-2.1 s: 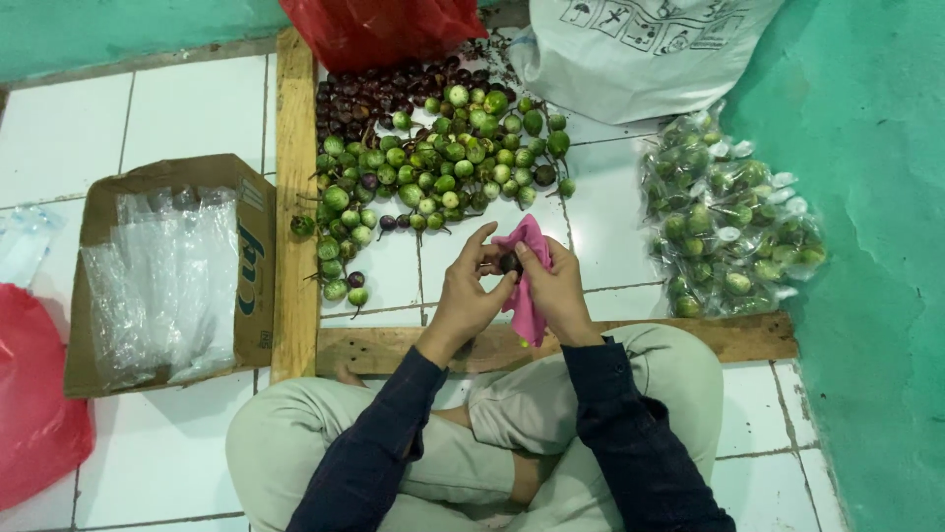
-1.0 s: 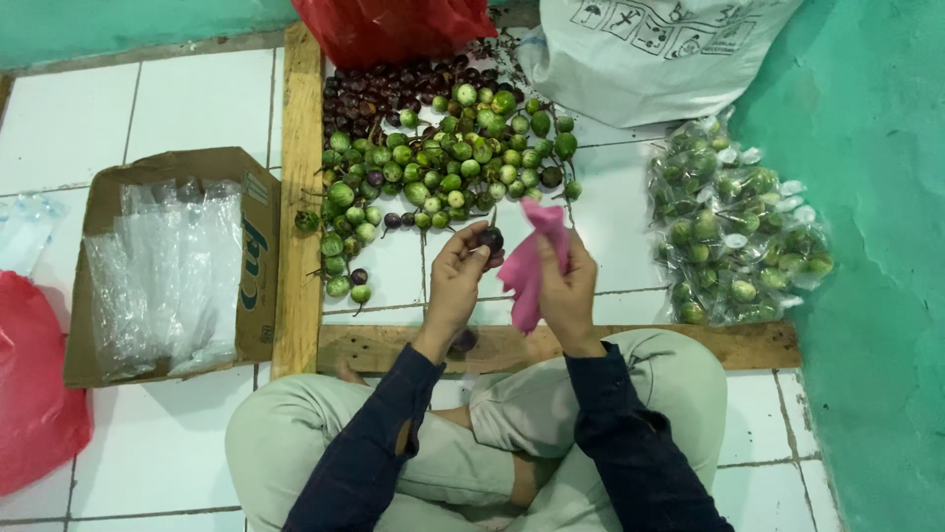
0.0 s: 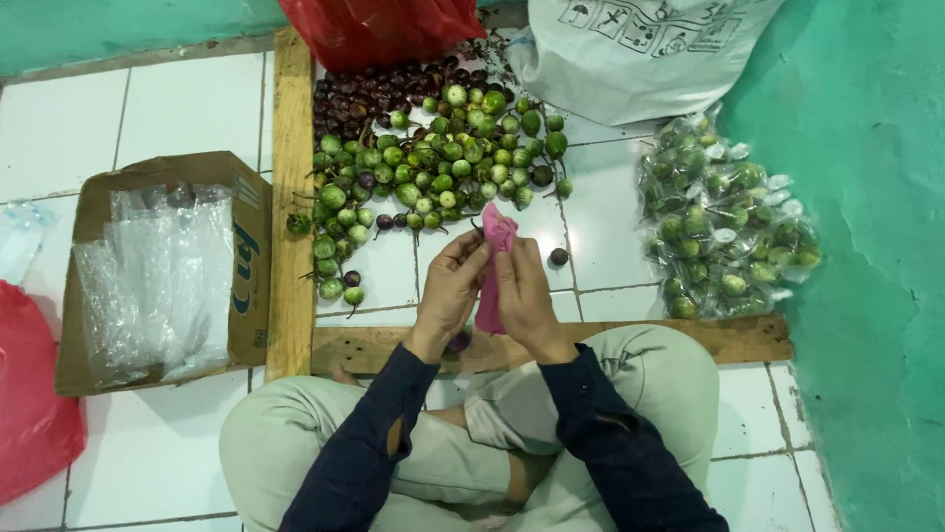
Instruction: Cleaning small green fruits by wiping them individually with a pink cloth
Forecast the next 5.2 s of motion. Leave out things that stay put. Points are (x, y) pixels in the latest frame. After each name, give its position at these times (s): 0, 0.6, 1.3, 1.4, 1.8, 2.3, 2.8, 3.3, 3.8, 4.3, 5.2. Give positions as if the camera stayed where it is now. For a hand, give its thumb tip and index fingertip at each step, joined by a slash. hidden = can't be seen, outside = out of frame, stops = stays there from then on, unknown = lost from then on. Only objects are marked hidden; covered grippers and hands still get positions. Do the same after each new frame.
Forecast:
pink cloth: (495, 266) (497, 267) (505, 283) (508, 281) (528, 276) (536, 293) (523, 327) (515, 329) (527, 334) stops
dark round eggplant with long stem: (486, 242) (484, 244) (502, 256) (505, 258) (489, 307) hidden hidden hidden (530, 256) stops
left hand: (487, 248)/(485, 231) (478, 244)/(486, 253) (499, 250)/(500, 257) (502, 252)/(502, 252) (511, 312)/(491, 315) (493, 348)/(477, 341) (495, 340)/(476, 335) (488, 334)/(473, 325) (347, 319)/(339, 320) (220, 296)/(223, 284) (189, 278)/(192, 276)
right hand: (502, 250)/(486, 242) (486, 253)/(491, 227) (522, 246)/(507, 267) (529, 243)/(516, 268) (539, 239)/(526, 263) (541, 252)/(540, 273) (519, 339)/(528, 329) (509, 308)/(523, 289) (373, 332)/(364, 318) (227, 303)/(231, 292) (207, 279)/(220, 268)

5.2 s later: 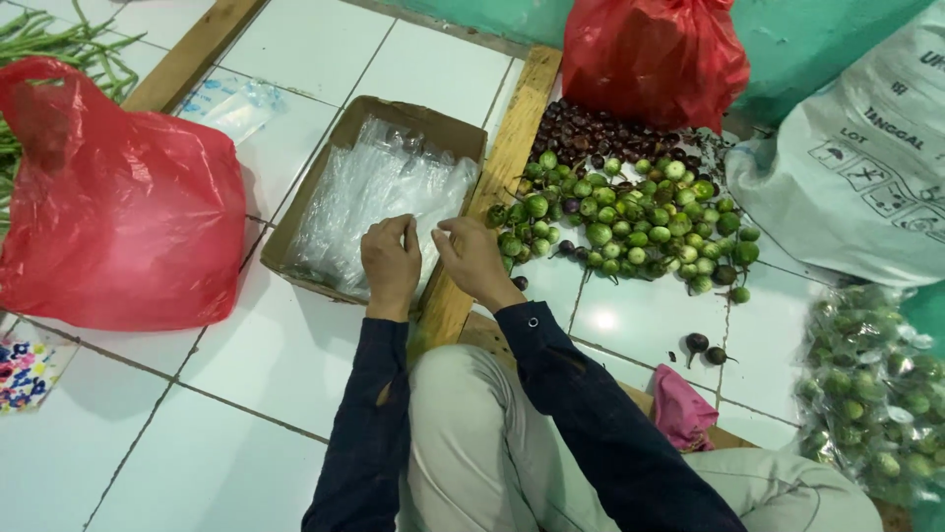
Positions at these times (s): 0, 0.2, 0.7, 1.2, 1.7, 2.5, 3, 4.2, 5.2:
small clear plastic bag: (431, 229) (487, 196) (675, 244) (692, 282) (711, 326) (698, 333) (690, 355) (646, 322) (684, 354)
bright purple round eggplant: (608, 391) (608, 391) (608, 391) (608, 391) (608, 391) (608, 391) (608, 391) (602, 391) (711, 357)
left hand: (412, 223)/(413, 222) (460, 236)/(464, 237) (619, 301)/(616, 296) (675, 317)/(665, 323) (673, 345)/(679, 322) (683, 349)/(665, 322) (687, 346)/(688, 351) (635, 305)/(633, 291) (674, 332)/(684, 327)
right hand: (433, 232)/(436, 226) (481, 218)/(475, 219) (684, 250)/(675, 249) (667, 359)/(680, 342) (730, 347)/(720, 343) (729, 349)/(721, 333) (710, 343)/(699, 329) (590, 405)/(591, 378) (703, 363)/(703, 328)

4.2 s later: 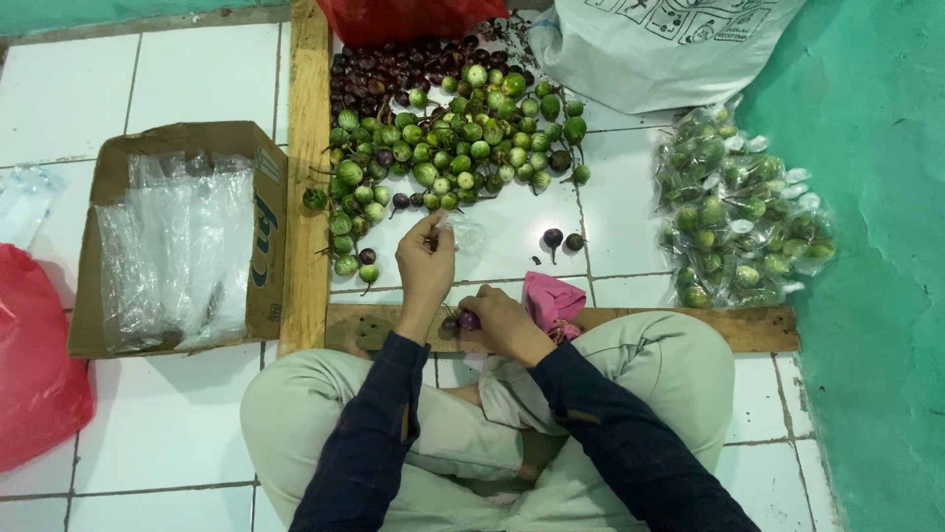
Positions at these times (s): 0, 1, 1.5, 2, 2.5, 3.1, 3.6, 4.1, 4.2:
small clear plastic bag: (465, 241) (494, 259) (496, 258) (496, 265) (493, 264) (502, 216) (495, 257) (482, 253) (474, 245)
bright purple round eggplant: (470, 318) (501, 255) (505, 250) (500, 251) (491, 254) (510, 236) (496, 251) (490, 271) (475, 260)
left hand: (444, 231)/(443, 217) (484, 241)/(494, 231) (487, 239)/(496, 227) (486, 238)/(496, 228) (480, 239)/(484, 233) (507, 256)/(515, 254) (481, 260)/(476, 251) (459, 235)/(457, 233) (453, 231)/(453, 230)
right hand: (467, 335)/(462, 310) (500, 262)/(496, 228) (498, 267)/(513, 242) (510, 248)/(510, 243) (509, 249)/(507, 245) (508, 254)/(516, 234) (500, 256)/(499, 250) (495, 252)/(510, 251) (460, 291)/(479, 285)

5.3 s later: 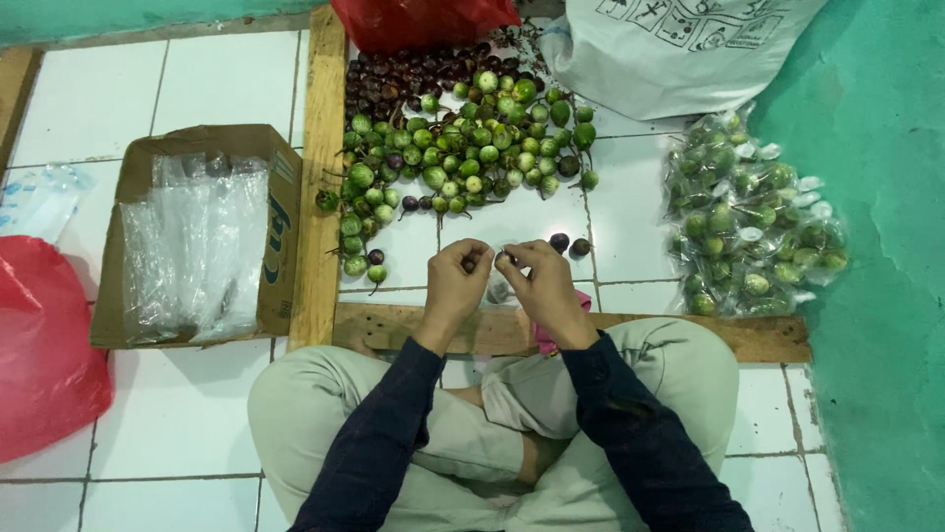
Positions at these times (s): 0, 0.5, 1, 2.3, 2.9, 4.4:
small clear plastic bag: (499, 281) (495, 257) (494, 253) (485, 259) (490, 257) (491, 295)
small dark round eggplant: (505, 260) (487, 253) hidden hidden hidden hidden
left hand: (490, 255)/(492, 255) (477, 243)/(480, 244) (475, 245)/(477, 244) (469, 247)/(469, 246) (480, 260)/(474, 263) (488, 272)/(497, 259)
right hand: (501, 259)/(503, 249) (521, 235)/(529, 237) (552, 249)/(554, 236) (503, 247)/(493, 238) (510, 260)/(498, 250) (514, 277)/(504, 271)

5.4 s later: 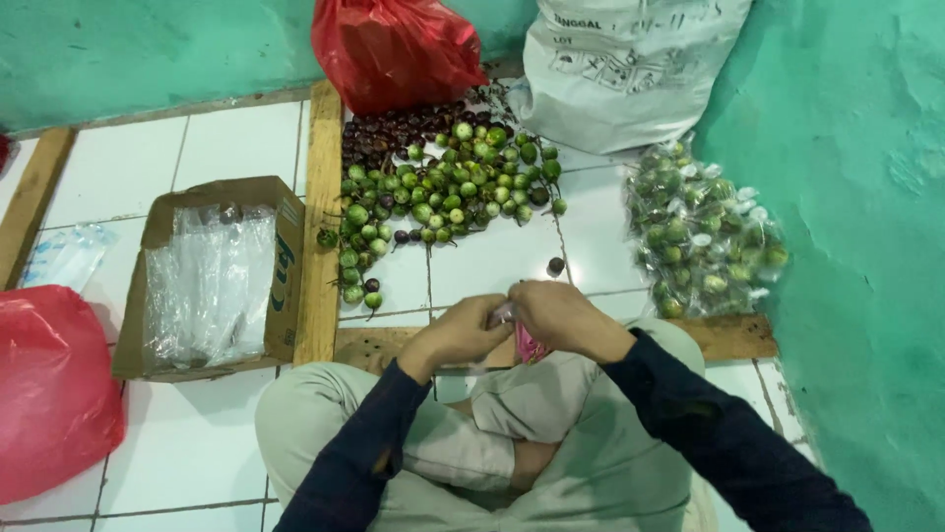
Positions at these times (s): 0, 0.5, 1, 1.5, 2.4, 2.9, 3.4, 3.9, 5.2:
small clear plastic bag: (503, 315) (567, 283) (477, 273) (483, 273) (476, 283) (465, 300) (464, 296) (542, 243) (683, 166)
left hand: (510, 329)/(509, 327) (545, 301)/(563, 289) (474, 272)/(482, 258) (475, 276)/(475, 268) (474, 277)/(474, 279) (460, 288)/(463, 300) (459, 276)/(466, 268) (517, 256)/(515, 243) (579, 224)/(572, 212)
right hand: (520, 307)/(519, 310) (528, 327)/(512, 334) (477, 266)/(471, 252) (481, 283)/(484, 243) (483, 279)/(481, 281) (470, 294)/(470, 297) (464, 313)/(464, 284) (532, 240)/(555, 229) (630, 198)/(631, 201)

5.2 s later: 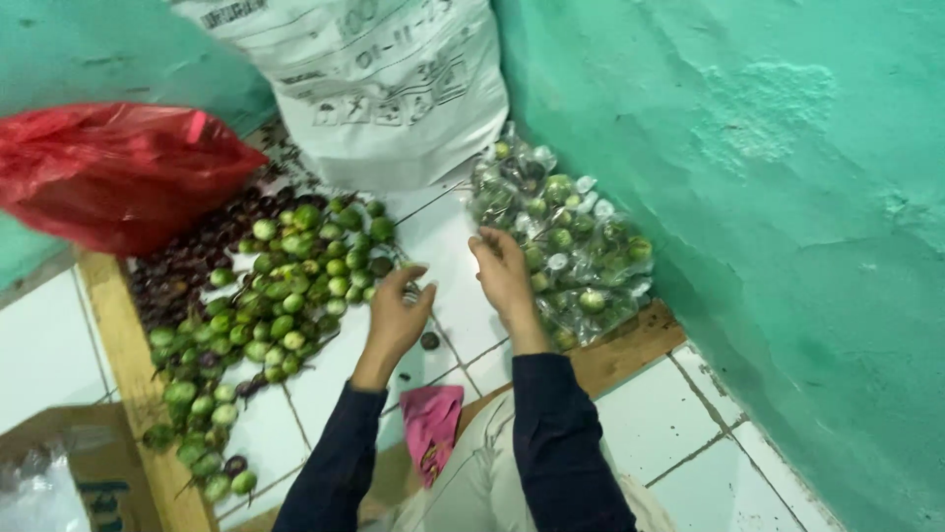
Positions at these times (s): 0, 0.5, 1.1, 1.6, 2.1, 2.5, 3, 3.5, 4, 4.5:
pink cloth: (431, 426) (414, 442) (328, 443) (318, 446) (356, 391) (402, 342) (401, 320) (280, 449) (312, 481) (248, 530)
left hand: (434, 284)/(424, 268) (413, 428)/(407, 432) (333, 413)/(342, 407) (319, 417)/(311, 411) (374, 360)/(355, 339) (383, 276)/(374, 267) (360, 259)/(369, 263) (316, 393)/(326, 391) (298, 476)/(303, 463) (313, 449)/(301, 438)
right hand: (471, 238)/(480, 231) (408, 322)/(430, 305) (310, 451)/(342, 435) (326, 387)/(323, 395) (377, 326)/(337, 343) (416, 321)/(403, 321) (421, 302)/(394, 318) (310, 380)/(275, 365) (298, 445)/(310, 423) (288, 473)/(263, 447)

